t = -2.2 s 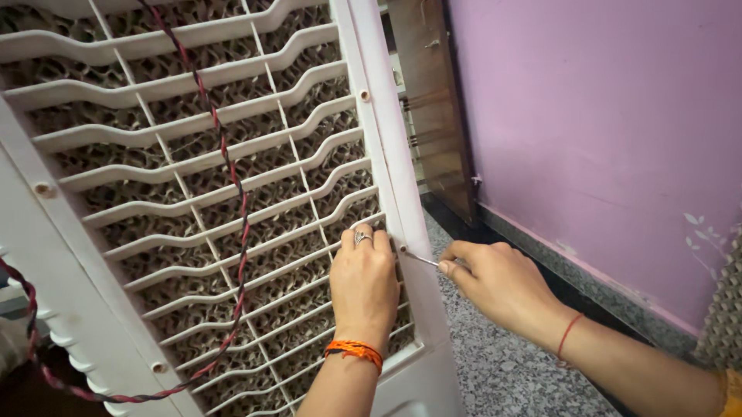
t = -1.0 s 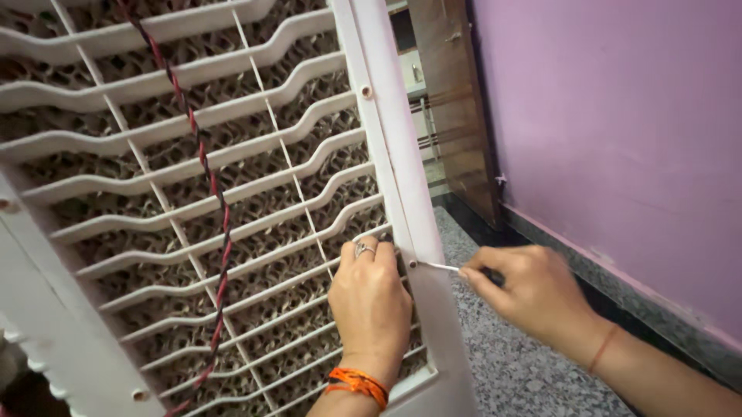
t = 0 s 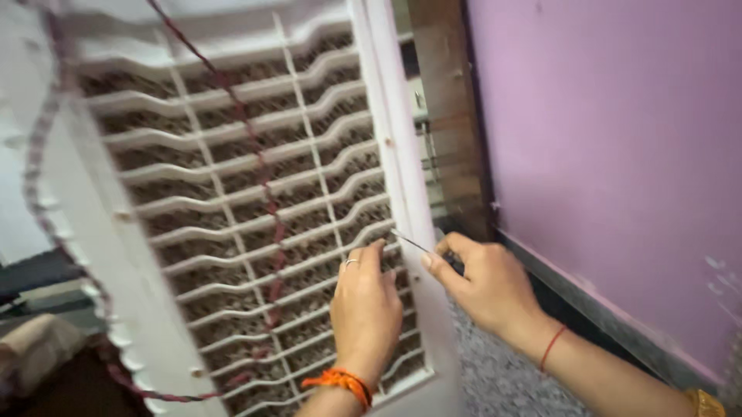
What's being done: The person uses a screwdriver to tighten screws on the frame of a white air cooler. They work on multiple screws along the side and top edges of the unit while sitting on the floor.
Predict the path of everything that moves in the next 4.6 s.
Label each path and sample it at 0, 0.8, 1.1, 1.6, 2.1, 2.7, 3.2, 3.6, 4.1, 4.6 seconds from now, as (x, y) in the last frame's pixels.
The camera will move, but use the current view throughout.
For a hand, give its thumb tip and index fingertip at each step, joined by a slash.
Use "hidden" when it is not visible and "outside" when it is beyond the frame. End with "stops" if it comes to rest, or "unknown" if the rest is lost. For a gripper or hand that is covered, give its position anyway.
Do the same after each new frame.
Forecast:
small screwdriver with black handle: (427, 251) outside outside outside outside outside outside outside outside outside
left hand: (392, 272)/(383, 250) outside outside outside outside (12, 3)/outside outside (39, 7)/outside (43, 6)/outside outside
right hand: (432, 265)/(449, 271) (106, 69)/(95, 53) (110, 24)/(104, 16) outside (125, 70)/(118, 62) (93, 93)/(111, 76) (103, 94)/(114, 82) (154, 89)/(158, 84) (129, 83)/(149, 80) outside

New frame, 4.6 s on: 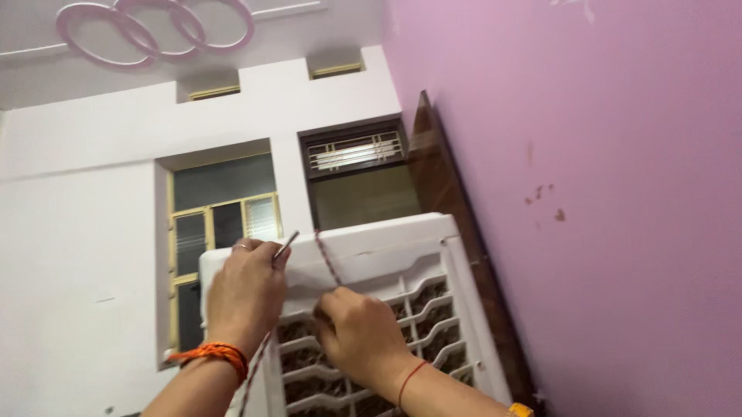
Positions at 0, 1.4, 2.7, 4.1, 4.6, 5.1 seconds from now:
small screwdriver with black handle: (282, 248) (443, 258) (433, 259) (425, 256) (430, 268) (418, 257)
left hand: (285, 255)/(277, 269) (406, 292)/(368, 235) (408, 294)/(370, 236) (410, 282)/(371, 241) (410, 243)/(361, 252) (406, 232)/(355, 258)
right hand: (313, 323)/(324, 324) (466, 272)/(449, 257) (446, 269)/(441, 260) (435, 267)/(418, 254) (445, 269)/(425, 265) (431, 255)/(412, 258)

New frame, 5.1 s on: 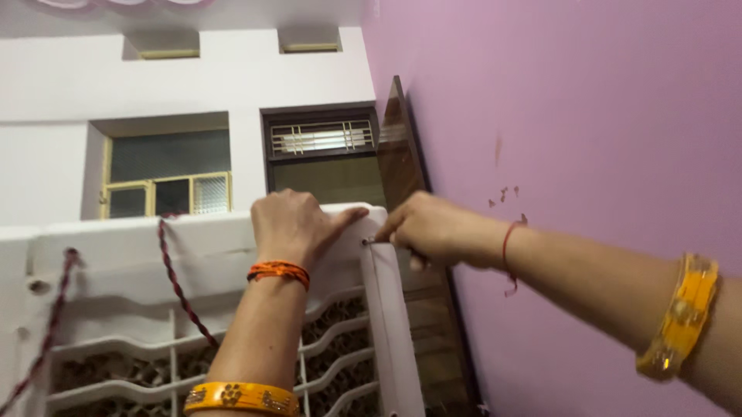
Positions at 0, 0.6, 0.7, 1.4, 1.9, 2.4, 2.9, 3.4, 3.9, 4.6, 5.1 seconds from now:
small screwdriver with black handle: (383, 242) (385, 240) (382, 239) (382, 241) (406, 233) (412, 242) (422, 247) (417, 241) (404, 235) (382, 246) (332, 226)
left hand: (371, 212)/(308, 239) (366, 183)/(317, 227) (365, 182)/(317, 227) (366, 188)/(321, 228) (375, 209)/(324, 224) (381, 236)/(325, 219) (380, 233)/(325, 221) (378, 234)/(324, 222) (379, 226)/(322, 222) (362, 185)/(314, 206) (243, 180)/(232, 158)
right hand: (399, 240)/(376, 243) (412, 238)/(395, 241) (409, 238)/(394, 240) (406, 253)/(374, 246) (421, 238)/(400, 231) (423, 250)/(410, 240) (426, 253)/(422, 243) (430, 248)/(418, 239) (424, 237)/(412, 237) (378, 254)/(372, 254) (354, 246)/(353, 238)

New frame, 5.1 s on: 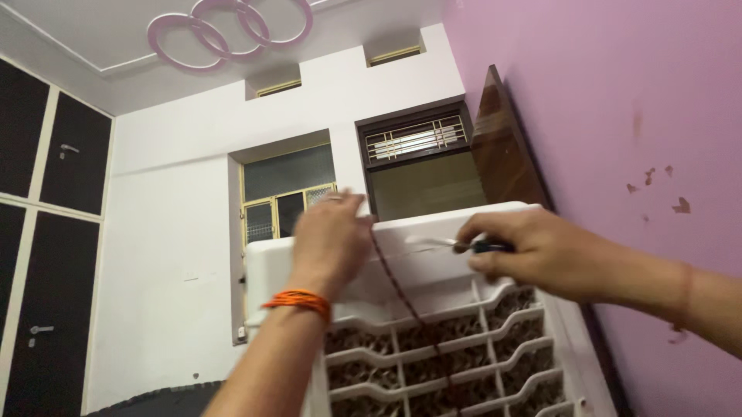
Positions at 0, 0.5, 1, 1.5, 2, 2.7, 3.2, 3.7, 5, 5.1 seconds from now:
small screwdriver with black handle: (454, 243) (374, 257) (377, 258) (371, 260) (363, 263) (387, 265) (382, 271) (378, 276) (373, 266) (371, 263)
left hand: (375, 211)/(363, 194) (358, 280)/(331, 228) (358, 296)/(308, 247) (355, 300)/(343, 282) (370, 294)/(345, 268) (370, 290)/(312, 290) (368, 297)/(317, 290) (365, 302)/(314, 288) (374, 284)/(300, 289) (373, 286)/(299, 289)
right hand: (477, 260)/(473, 252) (392, 254)/(386, 257) (395, 253)/(399, 258) (387, 254)/(386, 256) (381, 255)/(384, 255) (393, 268)/(396, 267) (358, 255)/(365, 246) (390, 284)/(391, 289) (408, 266)/(395, 263) (405, 265)/(395, 261)

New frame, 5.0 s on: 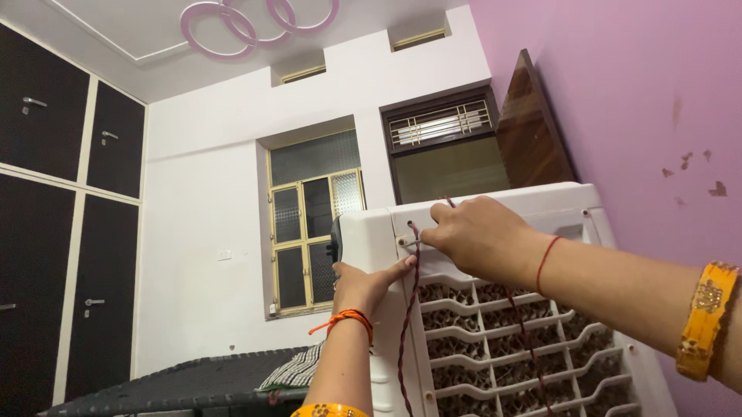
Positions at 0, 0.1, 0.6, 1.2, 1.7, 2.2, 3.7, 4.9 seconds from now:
small screwdriver with black handle: (417, 242) (415, 240) (401, 242) (405, 250) (409, 261) (419, 201) (424, 238) hidden
left hand: (414, 261)/(339, 266) (413, 262)/(338, 266) (416, 271)/(337, 270) (410, 287)/(330, 268) (406, 293)/(327, 259) (405, 287)/(340, 262) (411, 272)/(332, 271) (409, 284)/(354, 274)
right hand: (452, 242)/(439, 239) (449, 241)/(439, 238) (427, 250)/(431, 246) (416, 281)/(415, 257) (411, 273)/(413, 262) (416, 216)/(411, 199) (437, 237)/(444, 238) (423, 235)/(435, 243)

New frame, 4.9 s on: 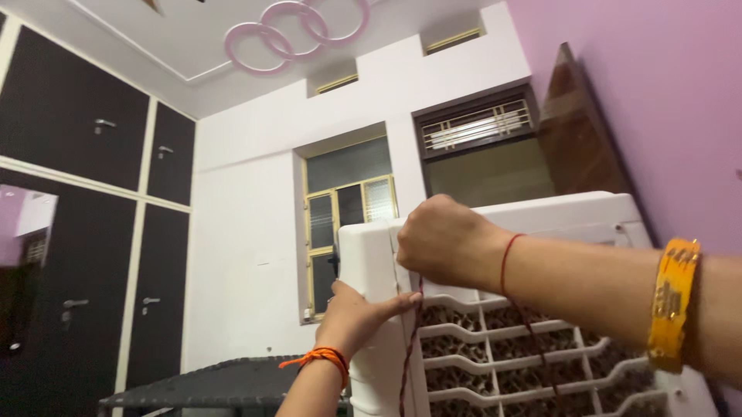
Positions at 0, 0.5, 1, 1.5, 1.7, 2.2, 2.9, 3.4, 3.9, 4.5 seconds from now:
small screwdriver with black handle: hidden (412, 249) (418, 253) (413, 256) (407, 257) (433, 242) (435, 239) (436, 239) (425, 238) (418, 228)
left hand: (414, 300)/(361, 287) (412, 297)/(383, 282) (417, 295)/(378, 293) (415, 290)/(372, 284) (409, 291)/(387, 289) (419, 297)/(386, 273) (429, 290)/(343, 269) (415, 270)/(370, 234) (418, 269)/(394, 236) (420, 248)/(419, 236)
right hand: (428, 249)/(442, 257) (420, 249)/(457, 253) (425, 251)/(454, 264) (423, 257)/(442, 278) (418, 259)/(435, 279) (451, 252)/(441, 252) (449, 247)/(446, 240) (451, 244)/(449, 242) (448, 242)/(443, 242) (426, 226)/(425, 229)

